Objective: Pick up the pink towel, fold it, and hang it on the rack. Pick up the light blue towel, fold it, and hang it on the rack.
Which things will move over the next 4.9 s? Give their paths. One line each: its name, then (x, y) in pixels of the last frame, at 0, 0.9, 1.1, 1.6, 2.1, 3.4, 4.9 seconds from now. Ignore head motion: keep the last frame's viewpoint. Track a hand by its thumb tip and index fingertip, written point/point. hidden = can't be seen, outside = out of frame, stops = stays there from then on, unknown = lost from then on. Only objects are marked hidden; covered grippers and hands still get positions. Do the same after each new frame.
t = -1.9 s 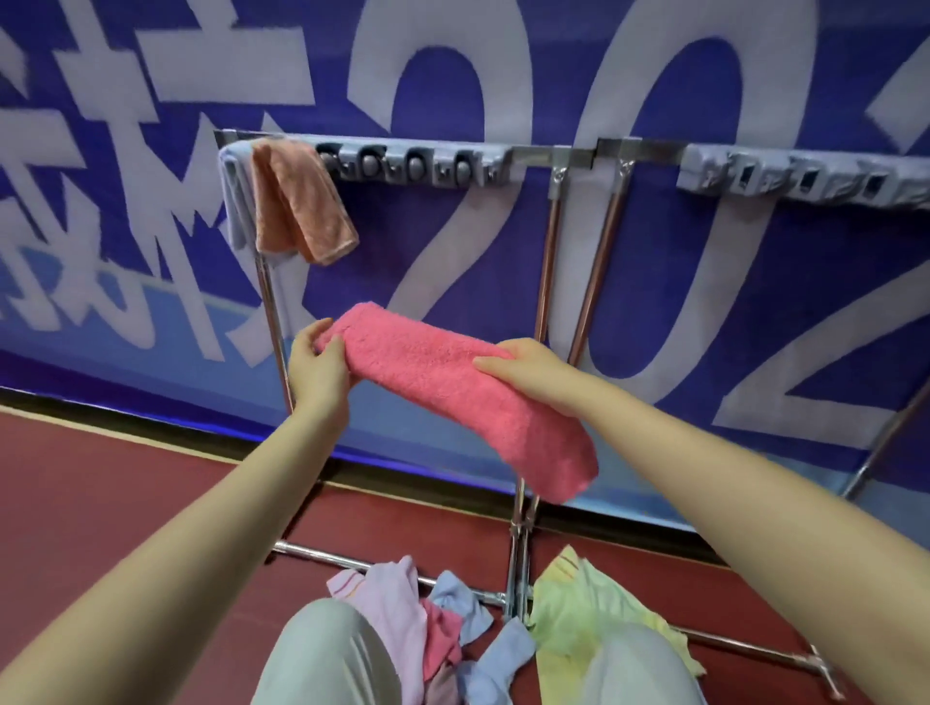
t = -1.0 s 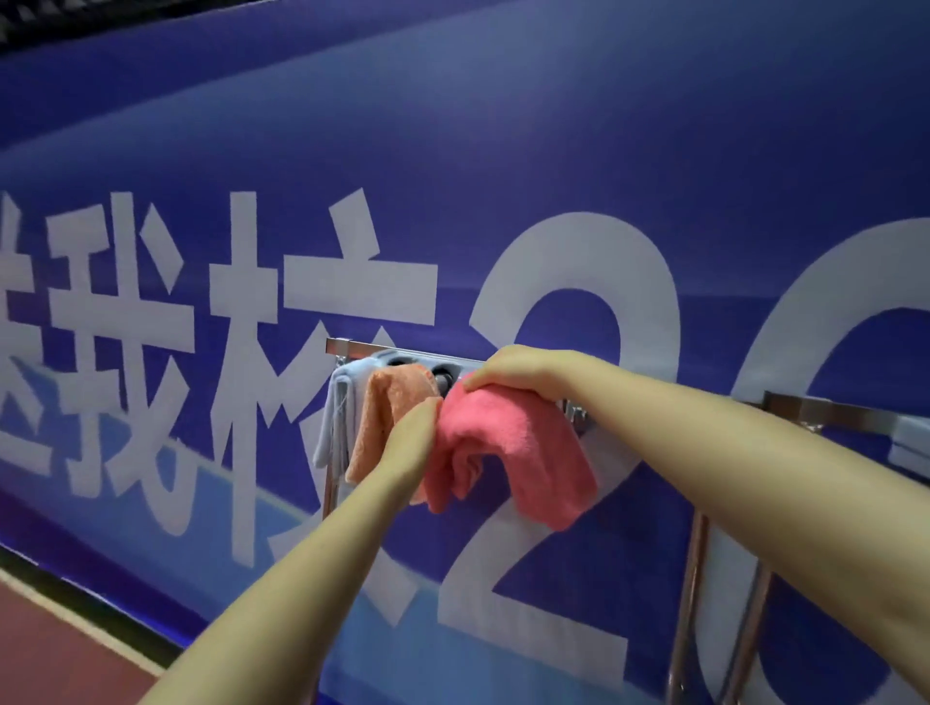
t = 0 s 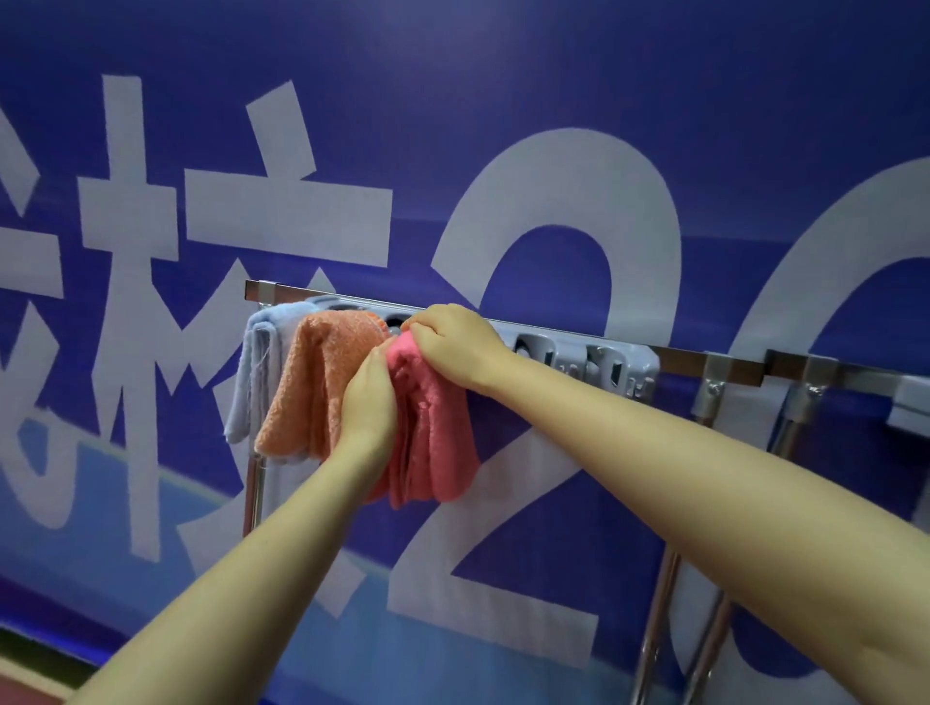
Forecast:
pink towel: (427, 414) (392, 399) (392, 399) (392, 399) (392, 399) (392, 399) hidden
left hand: (382, 348)/(414, 345) outside outside outside outside outside outside
right hand: (420, 323)/(418, 339) outside outside outside outside outside unknown

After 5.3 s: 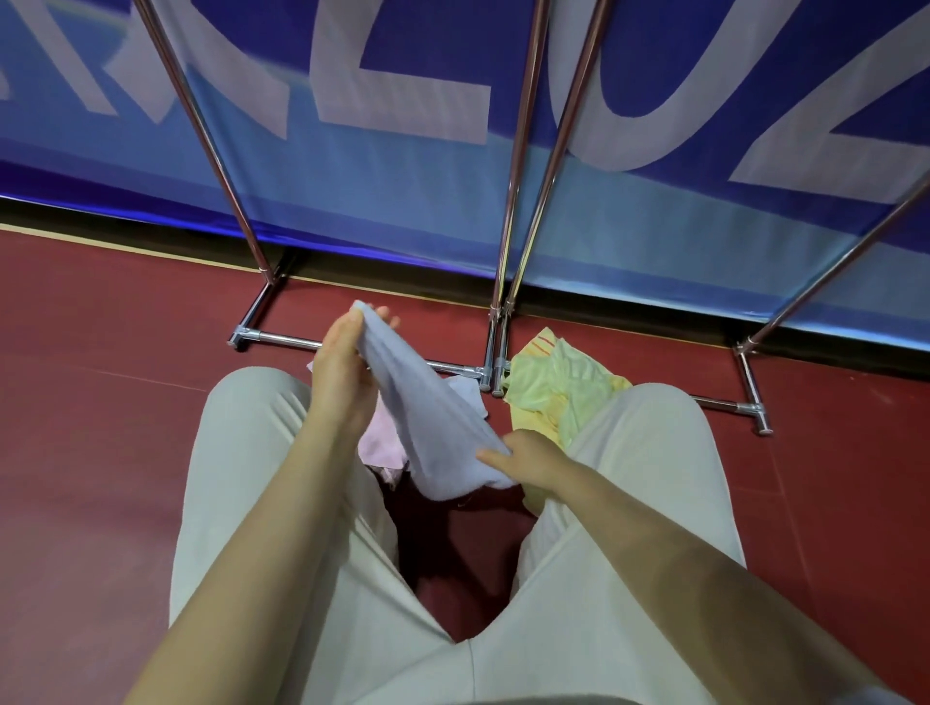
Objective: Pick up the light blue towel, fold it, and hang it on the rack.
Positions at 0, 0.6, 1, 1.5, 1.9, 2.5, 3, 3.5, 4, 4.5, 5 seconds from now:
light blue towel: (433, 422) (509, 451) (510, 457) (462, 422) (462, 408) (481, 437) (484, 443) (453, 408) (425, 413) (436, 429) (478, 458)
left hand: (361, 311)/(377, 306) (429, 356)/(450, 347) (508, 400)/(501, 420) (399, 329)/(404, 345) (370, 329)/(373, 348) (451, 377)/(476, 364) (469, 369)/(481, 375) (355, 326)/(367, 325) (321, 333)/(322, 346) (351, 343)/(361, 358) (431, 339)/(452, 370)
right hand: (477, 451)/(510, 466) (524, 388)/(522, 395) (532, 377)/(523, 378) (478, 417)/(505, 436) (510, 386)/(507, 391) (505, 388)/(495, 393) (498, 391)/(498, 398) (500, 395)/(510, 418) (519, 426)/(542, 449) (532, 406)/(520, 390) (498, 407)/(484, 390)

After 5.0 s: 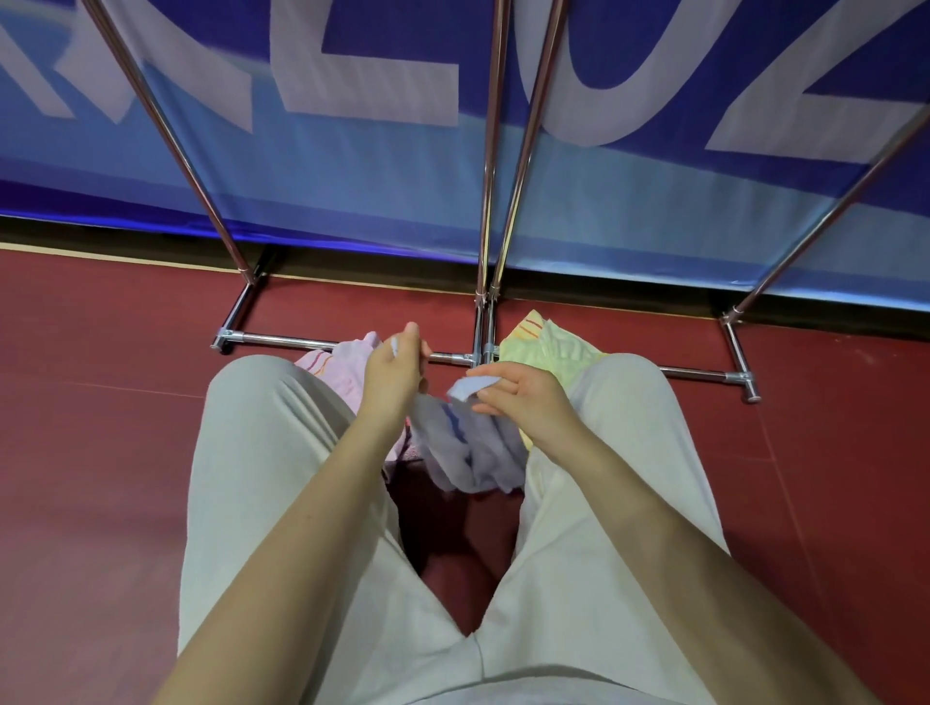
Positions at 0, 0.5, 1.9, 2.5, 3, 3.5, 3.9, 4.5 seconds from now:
light blue towel: (465, 443) (439, 432) (472, 416) (466, 419) (475, 421) (483, 433) (472, 429) (426, 416)
left hand: (411, 327)/(434, 357) (404, 335)/(403, 345) (437, 353)/(450, 357) (417, 336)/(408, 334) (457, 343)/(469, 336) (479, 350)/(496, 354) (458, 338)/(471, 362) (360, 319)/(374, 327)
right hand: (482, 391)/(467, 375) (461, 381)/(457, 387) (503, 356)/(510, 366) (496, 350)/(500, 360) (482, 349)/(481, 355) (493, 344)/(492, 350) (477, 350)/(478, 353) (448, 414)/(472, 424)

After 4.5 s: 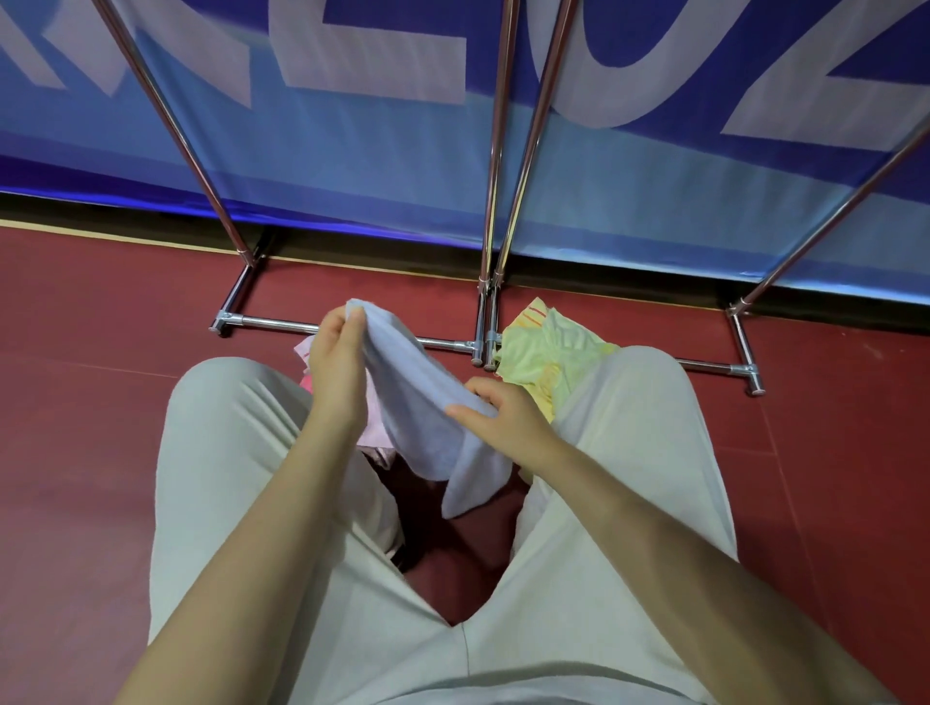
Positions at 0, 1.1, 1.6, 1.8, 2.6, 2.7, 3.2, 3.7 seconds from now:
light blue towel: (429, 407) (383, 394) (390, 391) (394, 391) (399, 389) (403, 393) (436, 384) (471, 363)
left hand: (362, 306)/(375, 314) (283, 294)/(296, 287) (256, 305)/(270, 298) (254, 304)/(272, 299) (246, 308)/(258, 298) (248, 306)/(262, 295) (271, 311)/(296, 328) (312, 304)/(326, 313)
right hand: (450, 405)/(476, 416) (478, 431)/(486, 441) (510, 409)/(533, 421) (525, 401)/(533, 406) (537, 365)/(549, 359) (542, 362)/(550, 347) (583, 328)/(588, 338) (628, 307)/(631, 317)

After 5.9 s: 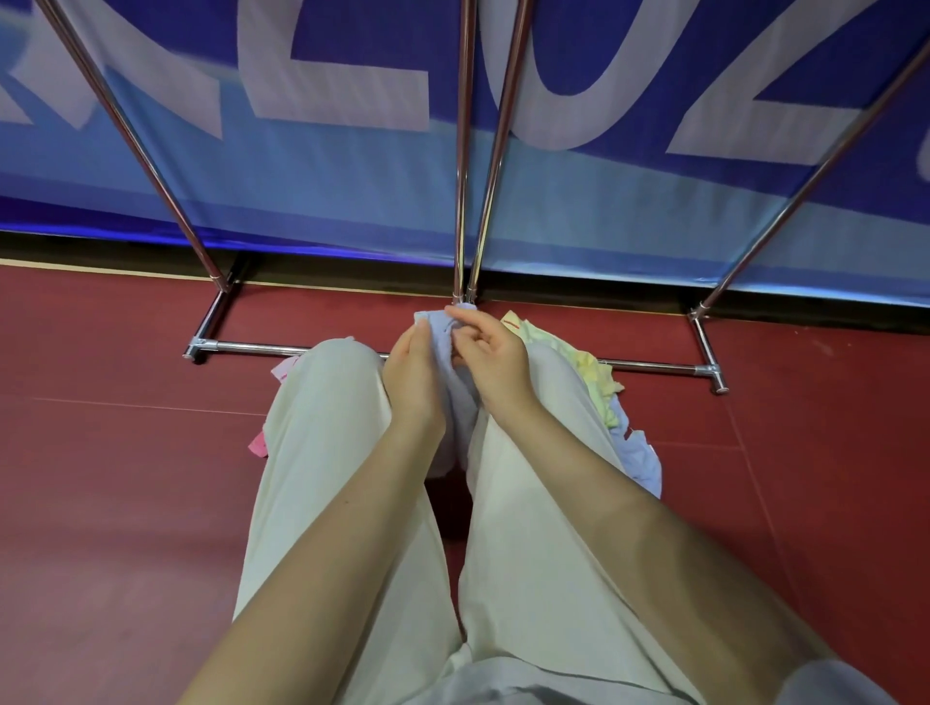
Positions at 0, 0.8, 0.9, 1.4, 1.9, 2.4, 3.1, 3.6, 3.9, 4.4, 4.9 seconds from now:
light blue towel: (453, 390) (454, 401) (454, 397) (431, 418) (409, 396) (421, 401) (445, 378) (438, 405) (433, 399) (415, 396) (423, 399)
left hand: (424, 324)/(436, 330) (437, 343)/(453, 344) (433, 340)/(448, 352) (416, 341)/(422, 366) (374, 328)/(384, 348) (388, 329)/(403, 333) (373, 330)/(390, 341) (400, 343)/(418, 351) (396, 343)/(411, 355) (378, 338)/(399, 348) (386, 332)/(402, 343)
right hand: (462, 334)/(453, 313) (459, 331)/(457, 339) (459, 332)/(458, 340) (436, 348)/(435, 343) (456, 369)/(457, 363) (476, 372)/(484, 380) (498, 327)/(516, 355) (464, 340)/(483, 363) (444, 341)/(459, 364) (420, 335)/(403, 344) (413, 330)/(437, 328)

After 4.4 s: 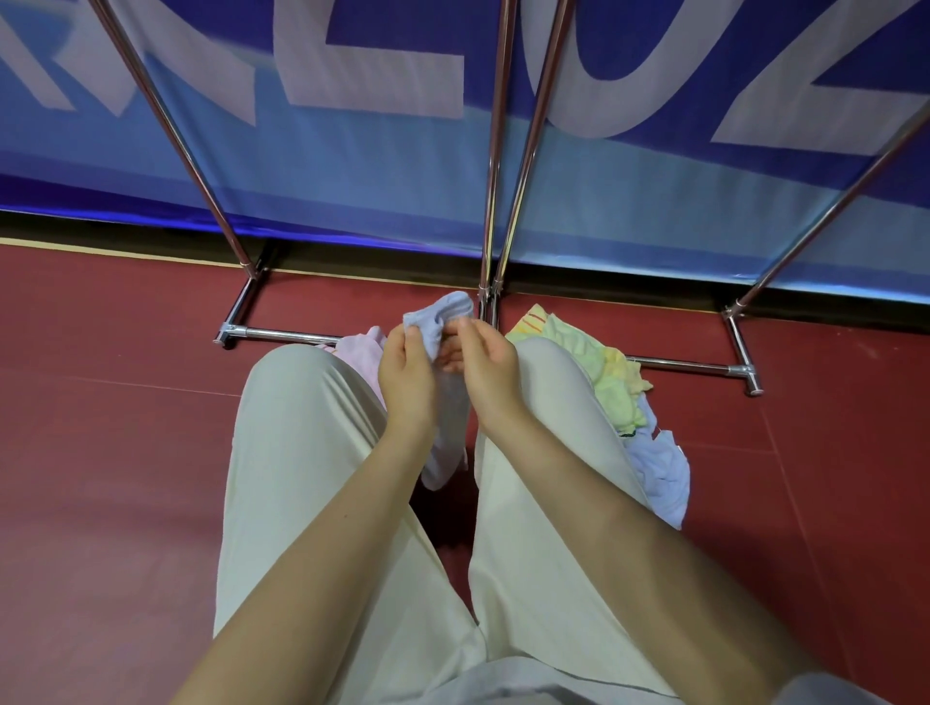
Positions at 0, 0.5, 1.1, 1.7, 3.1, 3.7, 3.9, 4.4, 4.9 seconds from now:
light blue towel: (448, 390) (455, 393) (477, 397) (444, 374) (376, 155) outside outside outside outside
left hand: (412, 330)/(433, 341) (420, 324)/(436, 336) (479, 343)/(469, 323) (423, 319)/(437, 315) (227, 78)/(234, 79) outside outside outside outside
right hand: (454, 328)/(438, 337) (447, 323)/(471, 321) (498, 317)/(494, 317) (445, 403)/(456, 388) (451, 148)/(465, 161) outside outside outside outside

